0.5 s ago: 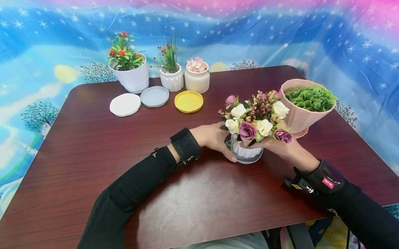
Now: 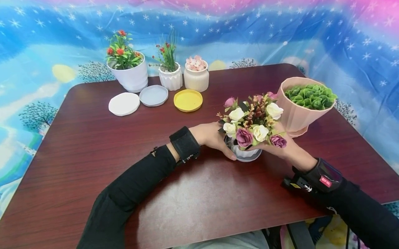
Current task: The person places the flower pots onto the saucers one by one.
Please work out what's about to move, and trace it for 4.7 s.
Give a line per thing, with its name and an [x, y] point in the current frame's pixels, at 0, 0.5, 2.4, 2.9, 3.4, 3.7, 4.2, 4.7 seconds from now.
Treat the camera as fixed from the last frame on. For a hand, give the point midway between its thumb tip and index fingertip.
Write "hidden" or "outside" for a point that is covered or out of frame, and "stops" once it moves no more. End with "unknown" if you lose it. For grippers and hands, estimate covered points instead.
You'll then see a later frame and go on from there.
white vase of purple and cream roses: hidden [249, 124] [252, 104] stops
gray saucer: [244, 148] [245, 142] [238, 127] stops
yellow saucer: [188, 100] [188, 100] [192, 98] [199, 124] [208, 148] [210, 152] stops
left hand: [241, 142] [240, 137] [195, 99] [199, 124] [207, 150] [209, 153] [205, 152] [205, 153]

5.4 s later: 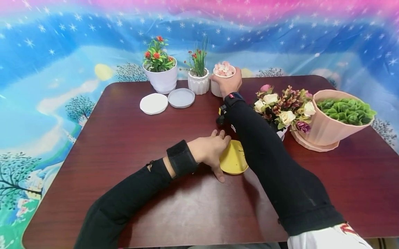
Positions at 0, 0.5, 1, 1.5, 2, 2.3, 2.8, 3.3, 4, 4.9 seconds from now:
cream ribbed pot with pale pink flowers: [223, 80] [220, 59] [214, 66] [218, 73] [224, 79] [229, 83] [235, 90] [240, 99] [246, 119] [242, 141]
right hand: [224, 69] [222, 46] [214, 49] [218, 58] [222, 65] [226, 69] [232, 77] [235, 85] [241, 108] [242, 135]

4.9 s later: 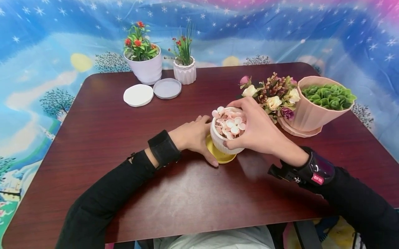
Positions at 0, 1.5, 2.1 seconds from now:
cream ribbed pot with pale pink flowers: [228, 132] [222, 139] [221, 139]
right hand: [229, 125] [224, 133] [222, 134]

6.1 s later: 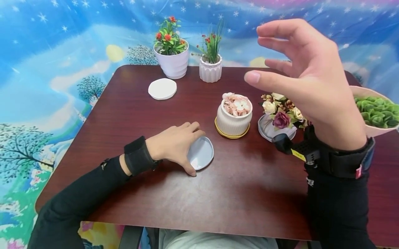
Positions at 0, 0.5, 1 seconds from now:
left hand: [203, 155] [196, 150] [196, 152]

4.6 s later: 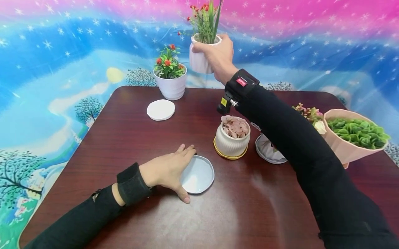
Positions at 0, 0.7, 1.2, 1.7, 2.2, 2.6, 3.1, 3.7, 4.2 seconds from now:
white fluted pot with grass and small red flowers: [204, 50] [203, 64] [203, 83] [203, 101] [204, 119] [204, 131] [202, 144] [199, 156] [196, 163]
right hand: [204, 40] [202, 57] [200, 74] [201, 91] [204, 107] [208, 124] [205, 139] [203, 152] [200, 159]

